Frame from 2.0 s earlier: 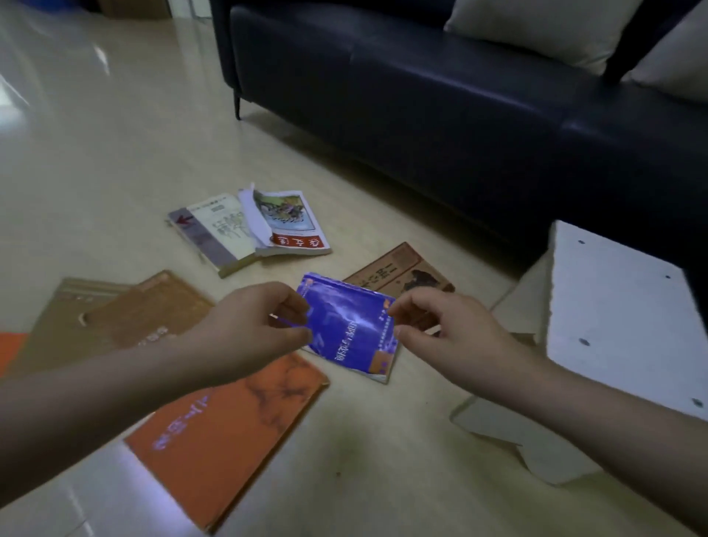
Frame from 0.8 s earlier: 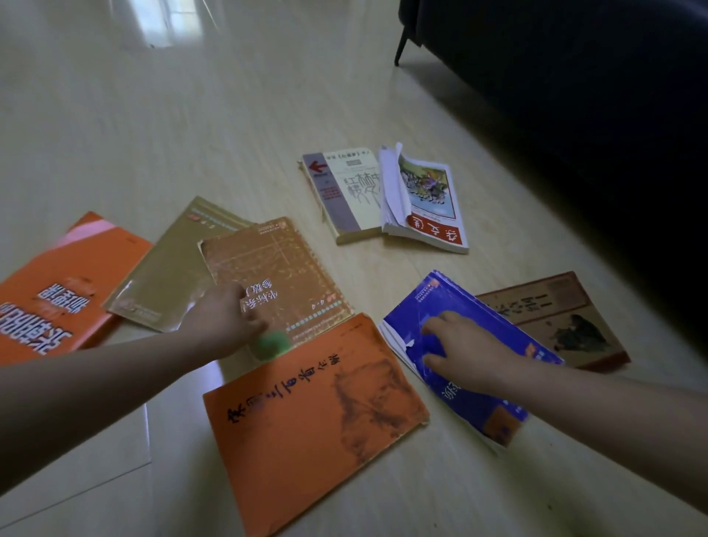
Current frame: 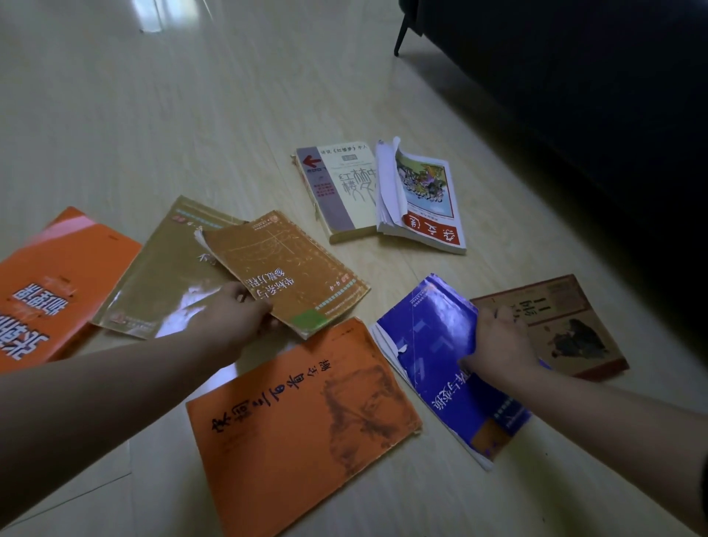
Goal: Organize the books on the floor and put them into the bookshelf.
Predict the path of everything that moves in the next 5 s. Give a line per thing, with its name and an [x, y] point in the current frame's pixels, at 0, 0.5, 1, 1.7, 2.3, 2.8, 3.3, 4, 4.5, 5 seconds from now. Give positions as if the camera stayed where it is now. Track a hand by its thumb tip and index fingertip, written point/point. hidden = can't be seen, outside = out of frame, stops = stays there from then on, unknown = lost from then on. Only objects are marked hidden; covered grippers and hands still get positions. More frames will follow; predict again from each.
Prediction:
blue textbook: [456, 363] [464, 332] [382, 406] [392, 367] [368, 329] stops
brown textbook with green corner: [283, 272] [334, 257] [338, 291] [325, 400] [321, 393] stops
olive textbook with curled corners: [166, 269] [166, 269] [166, 269] [166, 269] [166, 269] [155, 270] [151, 278] [165, 270] [241, 349] [260, 390]
left hand: [268, 304]/[266, 296] [296, 293]/[300, 278] [276, 318]/[286, 301] [248, 365]/[242, 364] [230, 349]/[209, 318] [211, 331]/[204, 325] [226, 351]/[202, 329] [218, 307]/[220, 300] [249, 397]/[266, 387] [252, 394]/[250, 341]
right hand: [455, 361]/[480, 311] [493, 279]/[495, 285] [407, 297]/[406, 304] [373, 371]/[388, 350] [323, 432]/[312, 346] [334, 423]/[315, 341] [334, 423]/[315, 342] [324, 410]/[317, 337] [371, 319]/[375, 314] [371, 342]/[383, 293]

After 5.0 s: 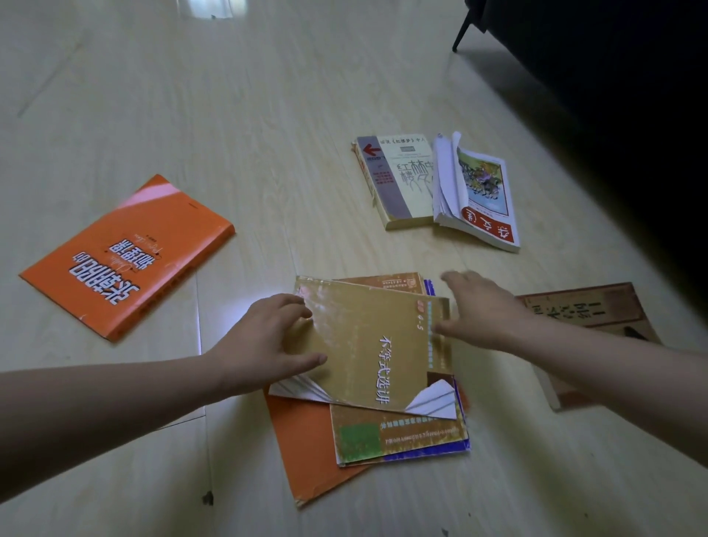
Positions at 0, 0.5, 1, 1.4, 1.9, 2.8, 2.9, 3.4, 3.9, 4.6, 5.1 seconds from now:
brown textbook with green corner: [396, 434] [396, 434] [396, 434] [404, 277] [389, 420] [411, 456] [415, 446] [445, 376] [462, 320] [458, 380] [469, 428]
olive textbook with curled corners: [365, 345] [388, 377] [391, 387] [399, 373] [411, 362] [377, 389] [376, 385] [379, 386] [381, 371] [378, 381] [374, 399]
white illustrated magazine with red title: [477, 193] [477, 193] [477, 193] [477, 193] [477, 193] [477, 193] [477, 193] [477, 193] [477, 187] [480, 237] [469, 289]
left hand: [327, 358]/[317, 314] [334, 350]/[321, 299] [335, 351]/[328, 304] [357, 332]/[341, 273] [382, 327]/[388, 254] [327, 343]/[320, 335] [329, 334]/[325, 323] [368, 327]/[359, 307] [378, 330]/[372, 310] [351, 355]/[345, 326] [334, 370]/[328, 338]
right hand: [430, 328]/[441, 283] [424, 381]/[456, 356] [426, 397]/[463, 395] [428, 370]/[439, 353] [444, 332]/[438, 312] [435, 325]/[443, 286] [448, 300]/[452, 281] [460, 252]/[481, 223] [469, 232]/[470, 214] [449, 288]/[460, 291] [456, 296]/[422, 244]

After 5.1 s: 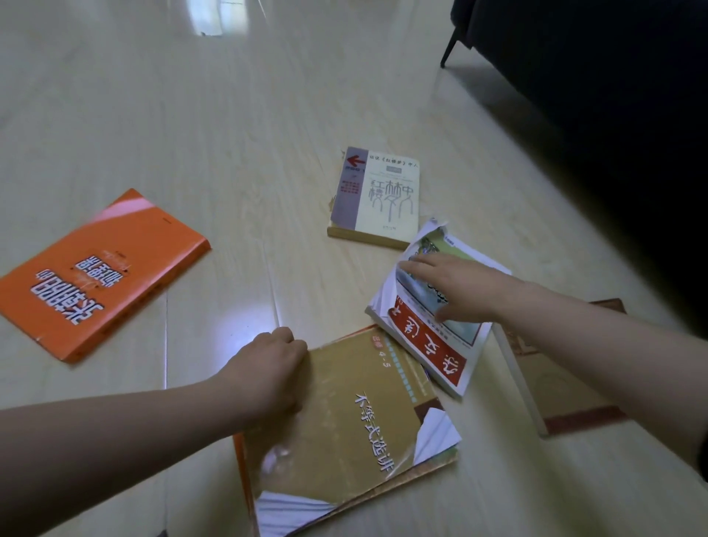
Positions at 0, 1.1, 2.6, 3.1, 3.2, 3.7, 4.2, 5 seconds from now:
brown textbook with green corner: [409, 476] [412, 455] outside hidden hidden hidden hidden hidden
olive textbook with curled corners: [341, 426] [331, 420] [290, 460] [356, 330] [361, 323] [408, 285] [408, 309] [383, 418]
white illustrated magazine with red title: [440, 308] [482, 283] [408, 401] [422, 497] stops
left hand: [303, 393]/[299, 358] [295, 406]/[282, 371] [289, 393]/[285, 389] [332, 315]/[331, 321] [342, 310]/[341, 317] [347, 315]/[354, 292] [353, 326]/[367, 298] [347, 414]/[343, 398]
right hand: [434, 314]/[399, 259] [442, 249]/[469, 240] [429, 345]/[441, 342] [404, 331]/[396, 340] [401, 340]/[389, 353] [452, 311]/[458, 305] [442, 320]/[449, 305] [421, 387]/[436, 389]

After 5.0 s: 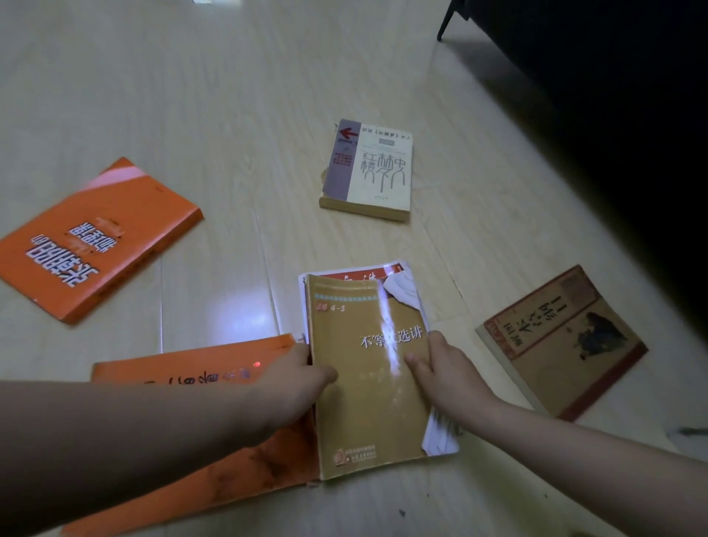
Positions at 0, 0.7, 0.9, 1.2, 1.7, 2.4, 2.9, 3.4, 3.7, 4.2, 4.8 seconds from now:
olive textbook with curled corners: [371, 374] [368, 373] [372, 372] [374, 371] [387, 355] [460, 319] outside hidden hidden hidden hidden
white illustrated magazine with red title: [356, 273] [356, 273] [352, 273] [356, 272] [371, 259] [497, 126] outside hidden hidden hidden hidden
left hand: [336, 368]/[333, 357] [328, 361]/[322, 359] [335, 359]/[329, 358] [329, 338]/[319, 345] [353, 334]/[334, 330] [447, 281]/[439, 266] outside unknown
right hand: [408, 347]/[422, 349] [410, 348]/[426, 337] [408, 352]/[427, 349] [404, 350]/[432, 349] [396, 351]/[416, 362] [512, 304]/[456, 318] outside unknown

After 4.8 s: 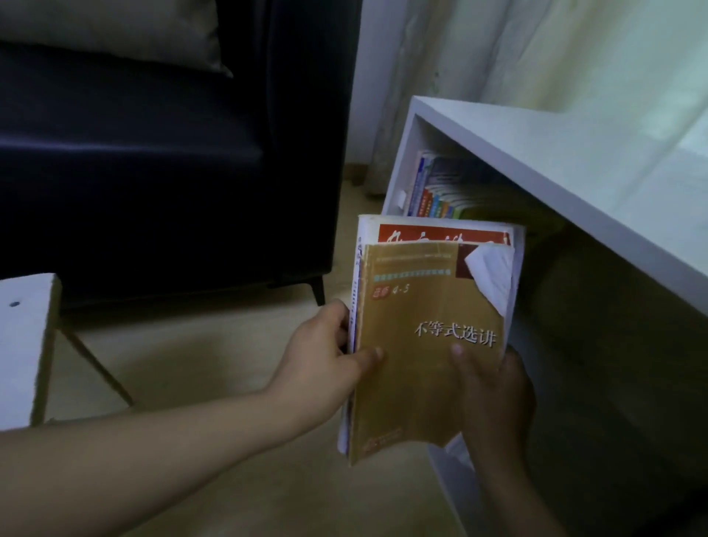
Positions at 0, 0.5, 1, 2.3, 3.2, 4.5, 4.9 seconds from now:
olive textbook with curled corners: [426, 343] [478, 347] [485, 346] [505, 293] [489, 291] [490, 289] [494, 284]
white illustrated magazine with red title: [437, 233] [509, 253] [522, 262] [516, 222] [509, 223] [514, 221] [515, 221]
left hand: [383, 345]/[369, 322] [440, 364]/[424, 325] [439, 358]/[428, 319] [460, 306]/[447, 290] [458, 308]/[428, 294] [462, 308]/[416, 239] [460, 307]/[420, 252]
right hand: [456, 342]/[470, 342] [509, 353]/[540, 357] [499, 363]/[553, 364] [488, 326]/[544, 321] [491, 320]/[501, 323] [489, 325]/[490, 328] [484, 317]/[489, 317]

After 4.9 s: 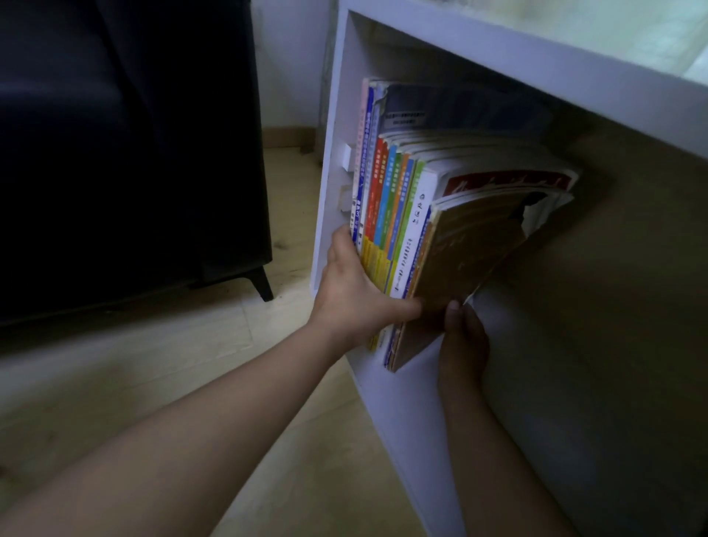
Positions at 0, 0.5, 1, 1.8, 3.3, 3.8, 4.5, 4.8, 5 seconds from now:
left hand: [424, 301]/[367, 232] [415, 320]/[353, 248] [360, 336]/[322, 279] unknown
right hand: [451, 303]/[456, 300] [443, 329]/[452, 324] [406, 358]/[406, 340] outside unknown

